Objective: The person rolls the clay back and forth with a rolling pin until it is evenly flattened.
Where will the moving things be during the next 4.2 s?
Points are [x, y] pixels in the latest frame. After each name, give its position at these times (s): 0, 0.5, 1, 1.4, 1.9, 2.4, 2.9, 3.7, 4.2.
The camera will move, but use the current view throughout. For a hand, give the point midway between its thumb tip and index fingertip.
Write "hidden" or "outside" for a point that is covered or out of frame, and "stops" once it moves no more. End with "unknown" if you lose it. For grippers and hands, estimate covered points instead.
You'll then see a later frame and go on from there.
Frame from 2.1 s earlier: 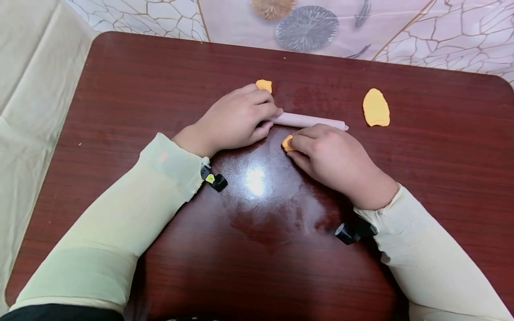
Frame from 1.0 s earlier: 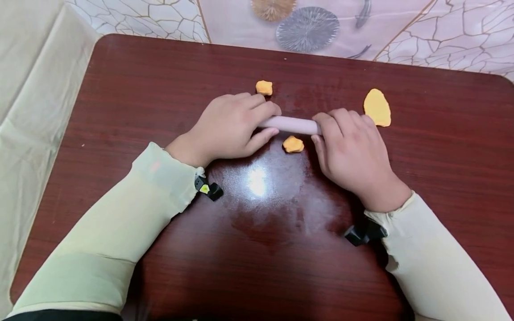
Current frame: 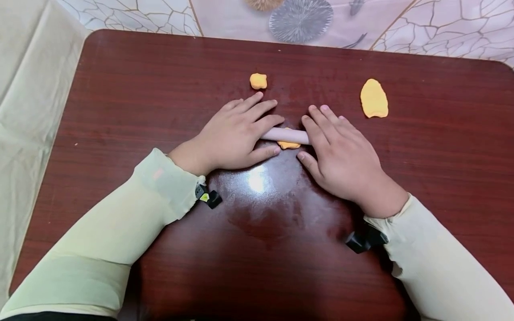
pink rolling pin: [287, 136] [286, 143] [286, 152] [287, 158] [287, 163] [288, 158] [287, 151] [287, 141] [286, 136]
left hand: [285, 135] [284, 147] [281, 166] [277, 182] unknown
right hand: [307, 136] [303, 151] unknown

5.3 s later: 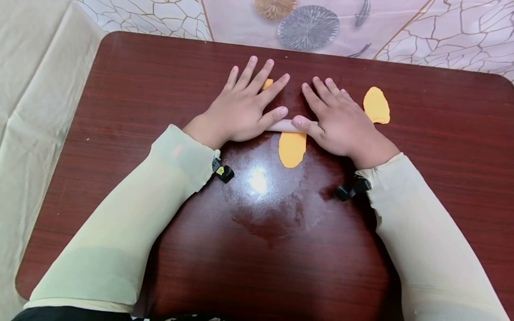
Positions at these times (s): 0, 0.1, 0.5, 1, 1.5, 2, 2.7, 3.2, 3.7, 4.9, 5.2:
pink rolling pin: [289, 126] [289, 125] [289, 120] [289, 118] [289, 121] [288, 127] [288, 136] [286, 145] [286, 158] [288, 164] [290, 159]
left hand: [292, 93] [292, 91] [290, 82] [288, 77] [290, 85] unknown
right hand: [304, 102] [304, 99] [307, 88] [308, 84] [306, 94] [303, 109] [302, 135] [299, 156] [298, 189] [296, 204] [296, 192]

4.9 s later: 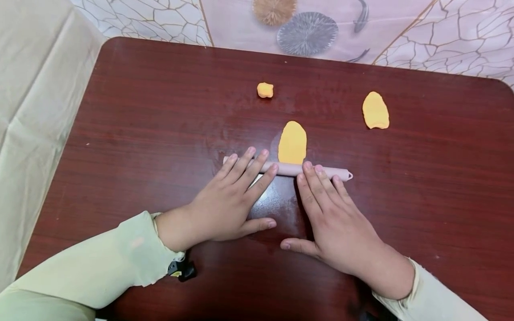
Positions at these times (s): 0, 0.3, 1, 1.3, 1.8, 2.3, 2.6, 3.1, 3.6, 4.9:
pink rolling pin: [288, 169] [289, 164] [289, 143] [289, 133] [290, 122] [290, 115] [293, 114] stops
right hand: [295, 209] [295, 197] [299, 151] [301, 126] [300, 101] [296, 93] [297, 96] [300, 167] [293, 163] [289, 162]

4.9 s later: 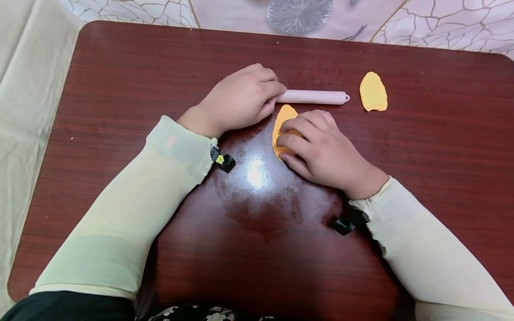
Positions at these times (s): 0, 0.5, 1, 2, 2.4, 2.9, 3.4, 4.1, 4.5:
orange clay piece: [284, 130] [284, 131] [285, 131] [286, 131] [286, 131] [286, 131] [286, 130] [285, 130] [312, 94]
right hand: [284, 149] [288, 147] [288, 147] [287, 158] [295, 152] [293, 148] [294, 146] [289, 143] [328, 93]

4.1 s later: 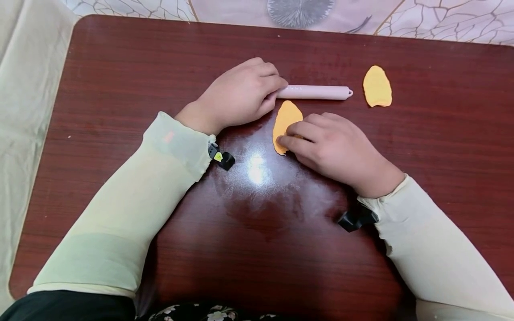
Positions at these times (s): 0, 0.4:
orange clay piece: [287, 127] [314, 90]
right hand: [291, 141] [331, 89]

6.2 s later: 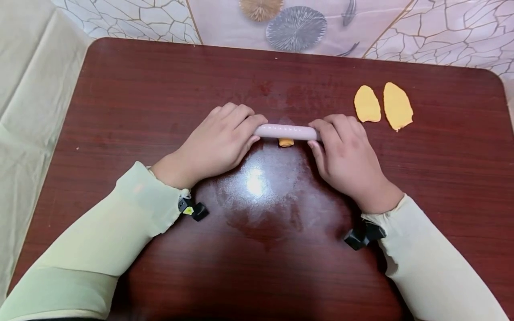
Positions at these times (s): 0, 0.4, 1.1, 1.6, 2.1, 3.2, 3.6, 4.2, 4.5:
pink rolling pin: [286, 132] [285, 134] [284, 140] [284, 152] [284, 157] [283, 141] [283, 136] [282, 134] [282, 129]
left hand: [268, 127] [267, 130] [274, 138] [272, 161] [270, 176] [276, 139] [279, 124] [276, 97] [273, 89]
right hand: [316, 131] [315, 135] [306, 144] [307, 165] [307, 177] [302, 139] [302, 124] [301, 103] [304, 94]

